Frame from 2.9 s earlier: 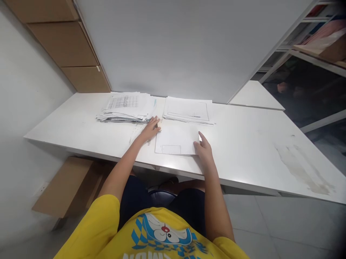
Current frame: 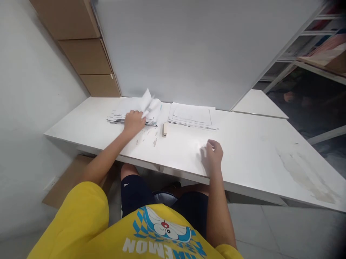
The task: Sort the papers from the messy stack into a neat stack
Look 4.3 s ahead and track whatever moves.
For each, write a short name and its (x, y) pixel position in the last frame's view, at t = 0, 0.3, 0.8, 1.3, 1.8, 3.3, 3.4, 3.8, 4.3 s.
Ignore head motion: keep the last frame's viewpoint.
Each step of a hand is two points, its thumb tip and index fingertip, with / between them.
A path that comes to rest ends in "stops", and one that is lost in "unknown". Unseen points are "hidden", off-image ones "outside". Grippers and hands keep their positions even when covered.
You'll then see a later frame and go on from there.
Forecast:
sheets printed with a grid table: (144, 105) (167, 146) (184, 163) (187, 168) (188, 168) (177, 159) (177, 159) (177, 159) (185, 159)
left hand: (146, 117)/(141, 117) (175, 166)/(171, 159) (184, 179)/(189, 170) (182, 180)/(188, 181) (186, 183)/(184, 183) (141, 188)/(144, 188) (142, 187)/(145, 187) (144, 186)/(146, 187) (154, 162)/(157, 163)
right hand: (207, 143)/(206, 140) (180, 164)/(178, 154) (207, 178)/(204, 173) (211, 175)/(206, 171) (217, 175)/(209, 175) unknown

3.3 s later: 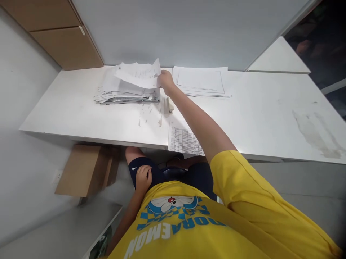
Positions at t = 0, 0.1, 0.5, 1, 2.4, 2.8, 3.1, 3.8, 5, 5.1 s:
sheets printed with a grid table: (185, 140) (185, 140) (185, 140) (197, 137) (199, 140) (198, 140) (198, 142) (199, 142) (202, 123) (200, 125)
left hand: (149, 170)/(152, 169) (151, 169)/(154, 168) (152, 168)/(155, 168) (161, 145)/(164, 145) (170, 146)/(167, 141) (171, 146)/(169, 141) (171, 147)/(166, 141) (176, 148)/(171, 139) (173, 131)/(173, 124) (173, 131)/(173, 126)

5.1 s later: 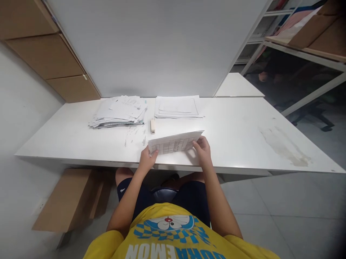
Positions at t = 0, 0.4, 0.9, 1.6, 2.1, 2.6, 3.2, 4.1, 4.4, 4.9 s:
sheets printed with a grid table: (175, 143) (171, 146) (170, 145) (169, 143) (171, 141) (185, 117) (174, 108) stops
white sheet with sparse print and a small stamp: (128, 106) (128, 106) (128, 106) (128, 106) (128, 106) (128, 106) (128, 106) (136, 113) (126, 114) (136, 114)
left hand: (156, 149)/(157, 145) (154, 145)/(155, 142) (151, 141)/(153, 142) (149, 138)/(151, 127) (148, 139)/(155, 131) (151, 137)/(151, 125) (151, 140)/(150, 128) (128, 126)/(132, 121) stops
right hand: (191, 141)/(193, 138) (189, 145)/(190, 144) (185, 144)/(184, 142) (184, 143)/(182, 141) (186, 142)/(183, 140) (200, 124)/(199, 121) (183, 108)/(189, 104) (186, 122)/(186, 119) (189, 123)/(187, 120) (189, 124)/(186, 122)

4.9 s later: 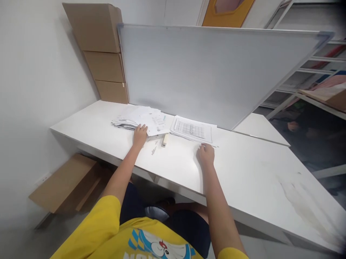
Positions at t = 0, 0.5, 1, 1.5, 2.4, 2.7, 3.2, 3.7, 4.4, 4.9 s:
white sheet with sparse print and a small stamp: (156, 123) (160, 121) (150, 145) (182, 184) (212, 164) (194, 165) hidden hidden hidden hidden
printed form with bold black lines: hidden (125, 129) (125, 131) (125, 131) (138, 150) (152, 159) (187, 163) (181, 172) (195, 171) (189, 170)
left hand: (144, 133)/(147, 128) (144, 122)/(147, 121) (134, 147)/(132, 157) (146, 156)/(147, 156) (125, 155)/(131, 150) (136, 163)/(142, 155) (177, 185)/(175, 180) (160, 182)/(161, 183) (173, 161)/(173, 159) (166, 158)/(164, 160)
right hand: (202, 147)/(200, 145) (205, 147)/(201, 145) (182, 160)/(174, 156) (187, 188)/(187, 178) (188, 165)/(192, 154) (175, 165)/(178, 158) (202, 177)/(202, 169) (198, 181)/(194, 173) (207, 180)/(214, 174) (206, 181)/(204, 178)

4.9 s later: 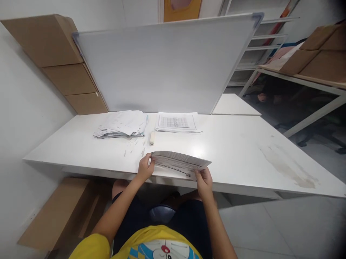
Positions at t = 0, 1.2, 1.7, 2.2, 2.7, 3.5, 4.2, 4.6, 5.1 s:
printed form with bold black lines: (179, 164) (164, 157) (166, 156) (167, 152) (171, 144) (173, 131) (175, 122) stops
white sheets with faint print: hidden hidden hidden hidden hidden hidden (135, 143) (158, 193) (144, 177)
white sheet with a grey printed band: hidden hidden hidden hidden hidden hidden hidden (153, 160) (163, 173)
left hand: (155, 158)/(153, 161) (145, 152)/(146, 146) (150, 147)/(158, 141) (150, 151)/(157, 142) (143, 145)/(148, 142) (145, 148)/(151, 145) (131, 153)/(138, 146) (140, 200)/(152, 199) (135, 202)/(142, 189)
right hand: (196, 169)/(195, 167) (181, 163)/(181, 155) (185, 163)/(183, 156) (185, 162)/(183, 155) (190, 156)/(191, 150) unknown

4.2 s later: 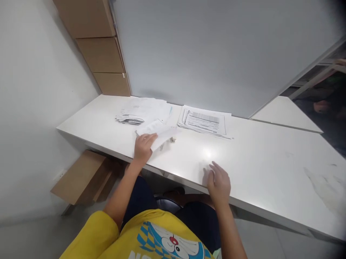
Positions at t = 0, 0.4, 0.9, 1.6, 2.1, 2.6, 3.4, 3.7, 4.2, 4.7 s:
white sheets with faint print: (157, 134) (174, 189) (162, 170) (158, 156) (158, 148) (169, 158) (188, 160) (188, 162) (184, 151) (185, 151)
white sheet with a grey printed band: hidden (179, 158) (187, 175) (145, 112) (149, 106) stops
left hand: (151, 143)/(159, 137) (156, 192)/(168, 194) (150, 191)/(159, 182) (162, 177)/(168, 164) (161, 163)/(166, 156) (164, 171)/(173, 167) (168, 159)/(158, 142) (172, 150)/(171, 143) (167, 149)/(166, 144) (165, 149)/(161, 143)
right hand: (208, 171)/(205, 165) (199, 184)/(185, 178) (195, 176)/(191, 175) (142, 125)/(142, 119) (203, 230)/(199, 213) (221, 196)/(215, 192) (215, 180)/(209, 178) (216, 171)/(212, 170) (207, 169)/(207, 165) (204, 164)/(199, 164)

